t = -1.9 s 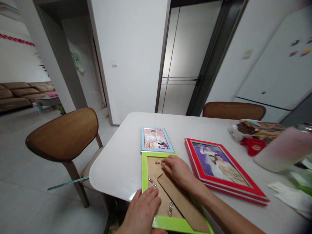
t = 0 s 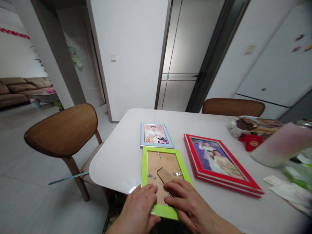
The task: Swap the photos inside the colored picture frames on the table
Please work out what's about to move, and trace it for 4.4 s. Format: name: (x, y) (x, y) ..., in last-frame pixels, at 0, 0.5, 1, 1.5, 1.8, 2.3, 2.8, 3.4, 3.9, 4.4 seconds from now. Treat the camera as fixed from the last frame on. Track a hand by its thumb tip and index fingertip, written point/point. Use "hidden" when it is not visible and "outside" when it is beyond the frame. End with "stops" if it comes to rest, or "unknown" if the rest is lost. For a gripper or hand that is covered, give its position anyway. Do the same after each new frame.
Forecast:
lime green picture frame: (165, 179) (168, 178) (196, 154) (216, 154) (213, 155) (217, 158) stops
light blue picture frame: (156, 135) (156, 135) (156, 135) (156, 135) (156, 134) (159, 174) (145, 158) (151, 169) (153, 168) (155, 171)
brown backing board with stand: hidden hidden hidden hidden hidden hidden (146, 158) (151, 168) (153, 166) (155, 170)
pink portrait photo with cream paper insert: (156, 135) (156, 135) (156, 135) (156, 135) (156, 134) (159, 173) hidden hidden hidden hidden
left hand: (156, 221)/(160, 203) (165, 217)/(165, 204) (201, 187)/(184, 157) (205, 171)/(199, 155) (174, 155)/(170, 143) (164, 216)/(167, 193) (135, 166)/(127, 152) (135, 191)/(133, 173) (145, 197)/(144, 186) (147, 198)/(145, 189)
right hand: (180, 209)/(164, 205) (199, 180)/(191, 170) (213, 162)/(203, 149) (238, 156)/(234, 149) (227, 153)/(223, 145) (177, 170)/(173, 158) (157, 173)/(154, 159) (160, 184)/(151, 179) (154, 177)/(149, 176) (162, 162)/(158, 161)

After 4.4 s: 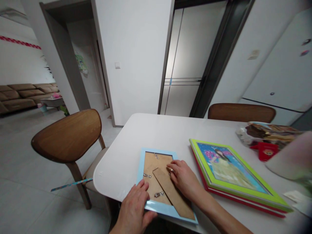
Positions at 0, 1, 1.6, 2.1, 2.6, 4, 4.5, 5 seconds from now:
light blue picture frame: (162, 181) (163, 180) (170, 187) (165, 179) (171, 181) (167, 185) stops
brown backing board with stand: (162, 181) (162, 181) (156, 177) (121, 173) (113, 179) stops
pink portrait photo with cream paper insert: hidden hidden hidden (164, 178) (166, 176) (135, 173) (165, 174) (166, 179)
left hand: (154, 212)/(151, 201) (155, 212)/(154, 201) (146, 180)/(141, 165) (111, 174)/(109, 164) (178, 209)/(170, 176) (140, 198)/(144, 175) (145, 179)/(140, 164) (158, 212)/(161, 191)
right hand: (169, 171)/(164, 170) (159, 162)/(157, 156) (160, 175)/(156, 166) (182, 178)/(180, 163) (182, 173)/(183, 155) (148, 171)/(153, 154) (175, 166)/(176, 155) (174, 167)/(171, 160)

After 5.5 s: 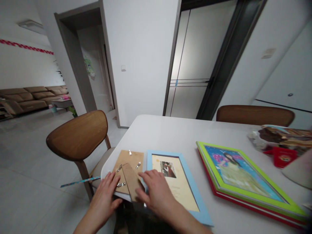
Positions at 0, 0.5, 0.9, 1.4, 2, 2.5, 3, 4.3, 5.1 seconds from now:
light blue picture frame: (173, 183) (173, 183) (172, 180) (173, 181) (172, 181) (171, 183) (171, 182) (212, 161) (244, 168)
brown backing board with stand: (128, 174) (153, 179) (177, 178) (176, 178) (173, 178) (169, 181) (172, 181) hidden hidden
pink portrait photo with cream paper insert: (172, 180) (172, 180) hidden hidden hidden hidden hidden hidden (246, 167)
left hand: (116, 197)/(120, 176) (147, 200)/(147, 183) (166, 205)/(167, 195) (173, 221)/(168, 202) (170, 222)/(167, 203) (170, 225)/(166, 203) (169, 223)/(166, 200) (214, 201)/(197, 181) (230, 182)/(213, 164)
right hand: (140, 189)/(140, 174) (169, 199)/(160, 183) (190, 203)/(180, 188) (184, 175)/(180, 174) (160, 182)/(158, 183) (165, 156)/(165, 158) (165, 156)/(165, 158) (209, 178)/(199, 166) (280, 177)/(265, 179)

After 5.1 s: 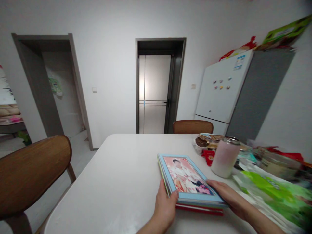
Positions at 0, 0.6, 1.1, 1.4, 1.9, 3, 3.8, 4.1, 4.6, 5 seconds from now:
lime green picture frame: (163, 177) (135, 173) (128, 159) stops
light blue picture frame: (185, 176) (132, 157) (122, 157) (122, 157) (122, 160) (134, 221) (137, 220) (136, 218) stops
stack of red picture frames: (196, 209) (135, 176) (126, 177) stops
brown backing board with stand: hidden hidden hidden hidden hidden (126, 221) (129, 218) (127, 216) (127, 217) (125, 214)
pink portrait photo with cream paper insert: (185, 175) (132, 156) (121, 156) (121, 156) (122, 159) hidden hidden hidden hidden hidden
left hand: (176, 193)/(166, 178) (122, 163)/(122, 162) (119, 154)/(111, 142) (122, 156)/(119, 144) (113, 156)/(122, 174) unknown
right hand: (206, 178)/(201, 181) (145, 158)/(145, 157) (131, 156)/(137, 139) (128, 158)/(129, 144) (127, 158)/(129, 171) (152, 210)/(149, 191) (151, 204)/(148, 199) (140, 194)/(137, 190) (131, 192)/(128, 185) outside

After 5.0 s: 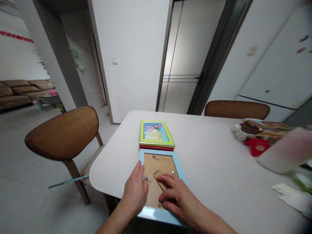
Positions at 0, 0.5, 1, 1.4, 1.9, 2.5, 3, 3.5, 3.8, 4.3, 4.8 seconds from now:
light blue picture frame: (163, 183) (163, 183) (169, 186) (168, 183) (175, 184) (172, 182) (173, 183) stops
brown backing board with stand: (163, 181) (164, 182) (133, 175) (118, 175) (114, 176) stops
pink portrait photo with cream paper insert: hidden hidden (166, 181) (166, 181) (172, 178) (141, 176) (142, 177) (141, 170) (161, 171) (174, 182) (172, 182)
left hand: (143, 180)/(144, 166) (146, 177)/(145, 165) (124, 165)/(128, 167) (110, 167)/(108, 160) (189, 214)/(188, 182) (127, 190)/(126, 176) (130, 191)/(130, 178) (143, 195)/(149, 172) (152, 178)/(151, 165) (162, 209)/(163, 187) (151, 209)/(154, 186)
right hand: (166, 205)/(160, 205) (167, 188)/(161, 178) (172, 175)/(169, 165) (184, 174)/(183, 160) (189, 170)/(191, 154) (190, 174)/(190, 164) (184, 173)/(182, 163) (153, 168)/(157, 149) (174, 166)/(172, 157) (184, 168)/(183, 158) (177, 170)/(174, 166)

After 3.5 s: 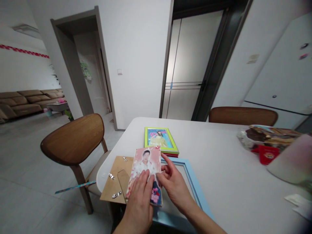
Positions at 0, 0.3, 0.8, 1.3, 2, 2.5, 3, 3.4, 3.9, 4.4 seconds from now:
brown backing board with stand: (119, 179) (119, 179) (119, 179) (119, 179) (132, 175) (177, 186) (177, 186) (176, 185) (176, 186) (174, 187)
pink portrait photo with cream paper insert: (146, 175) (165, 176) (178, 188) (176, 187) (176, 188) hidden hidden hidden hidden hidden
left hand: (148, 200)/(153, 177) (156, 182)/(155, 170) (166, 215)/(167, 194) (156, 215)/(159, 192) (129, 201)/(132, 179) (177, 217)/(174, 192) outside/(172, 200) (178, 233)/(172, 203) outside/(172, 202) outside/(171, 205)
right hand: (157, 172)/(161, 154) (178, 171)/(176, 163) (188, 174)/(187, 164) (181, 176)/(178, 172) (145, 201)/(138, 181) (196, 214)/(187, 196) (192, 184)/(186, 179) (192, 184)/(186, 183) (166, 160)/(165, 162) (162, 170)/(161, 171)

